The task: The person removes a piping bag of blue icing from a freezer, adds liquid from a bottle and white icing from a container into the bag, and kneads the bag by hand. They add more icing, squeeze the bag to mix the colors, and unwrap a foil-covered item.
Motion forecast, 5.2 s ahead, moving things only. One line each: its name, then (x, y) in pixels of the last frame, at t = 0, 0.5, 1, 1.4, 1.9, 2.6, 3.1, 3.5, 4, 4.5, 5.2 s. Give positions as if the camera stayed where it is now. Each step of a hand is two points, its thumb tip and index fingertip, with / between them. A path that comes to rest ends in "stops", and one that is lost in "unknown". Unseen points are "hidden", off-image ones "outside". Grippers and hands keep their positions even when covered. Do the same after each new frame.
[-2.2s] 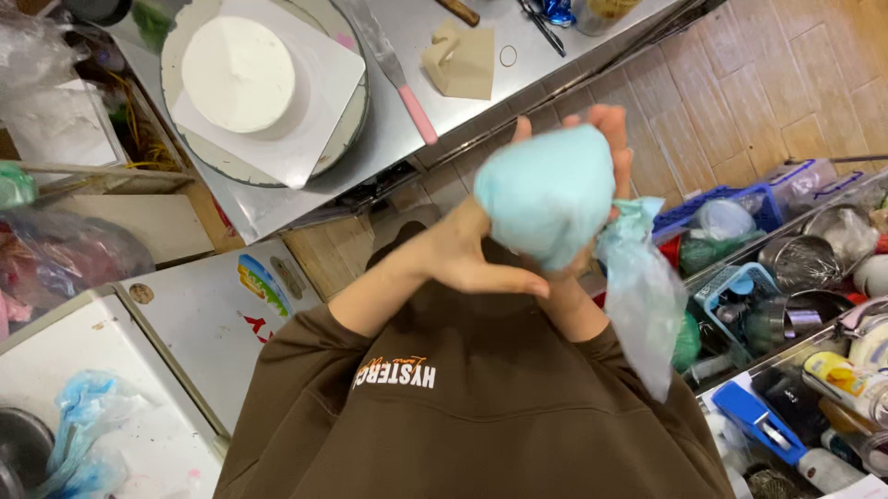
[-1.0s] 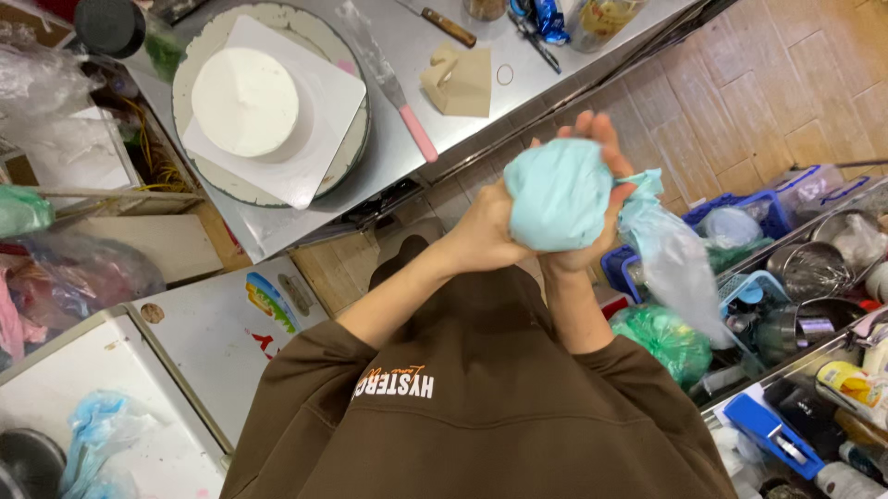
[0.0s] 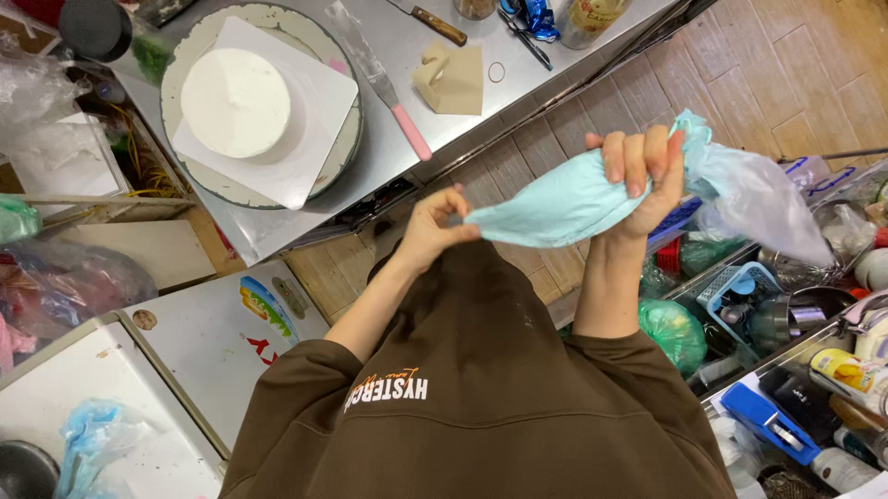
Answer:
piping bag of blue icing: (576, 201) (418, 168) (428, 57) outside outside outside outside stops
blue foil packet: (537, 18) (537, 18) (537, 18) outside outside outside outside outside outside outside (545, 53)
left hand: (486, 229)/(471, 217) (444, 206)/(468, 180) (462, 161)/(439, 89) (435, 94)/(381, 41) (476, 47)/(418, 20) outside outside outside outside outside (546, 42)/(532, 18)
right hand: (680, 138)/(652, 173) (515, 120)/(504, 162) (475, 82)/(472, 83) (517, 14)/outside outside outside outside outside outside outside (557, 66)/(543, 18)

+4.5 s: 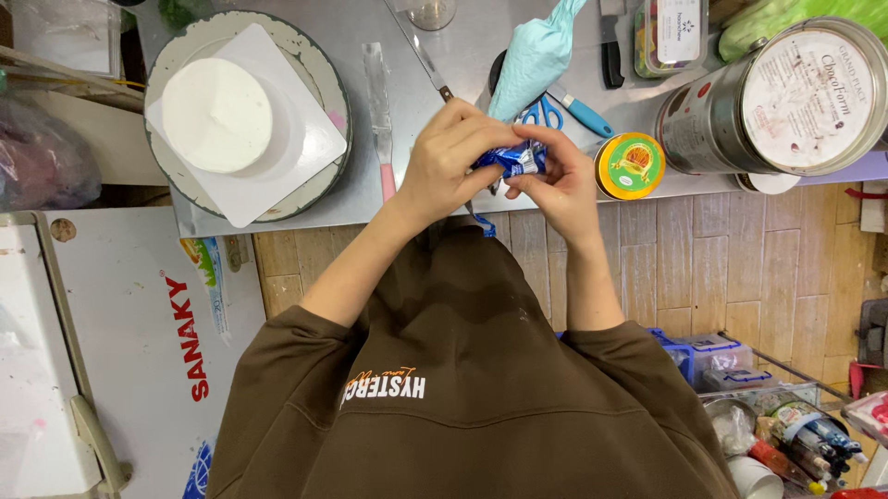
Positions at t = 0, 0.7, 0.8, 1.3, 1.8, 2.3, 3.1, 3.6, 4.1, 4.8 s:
piping bag of blue icing: (533, 60) (533, 60) (533, 60) (523, 59) (516, 44) stops
blue foil packet: (515, 159) (520, 204) (532, 212) (567, 230) (566, 206) (564, 177) (558, 187) (566, 170) (534, 173) (524, 173)
thin rubber band: (488, 179) (488, 179) (488, 179) (488, 179) (505, 183) hidden hidden (544, 186) (521, 181) (513, 170)
left hand: (501, 171)/(511, 140) (511, 213)/(509, 187) (521, 208)/(521, 193) (523, 117)/(523, 111) (505, 182)/(498, 173) (490, 170)/(497, 158) (524, 185)/(527, 157) (532, 198)/(529, 189) (510, 183)/(512, 179) (524, 192)/(511, 147)
right hand: (511, 179)/(517, 128) (514, 233)/(524, 184) (515, 234)/(533, 191) (560, 244)/(589, 217) (558, 217)/(580, 194) (567, 190)/(581, 170) (568, 205)/(566, 170) (551, 180)/(585, 162) (539, 192)/(547, 159) (519, 189)/(536, 162)

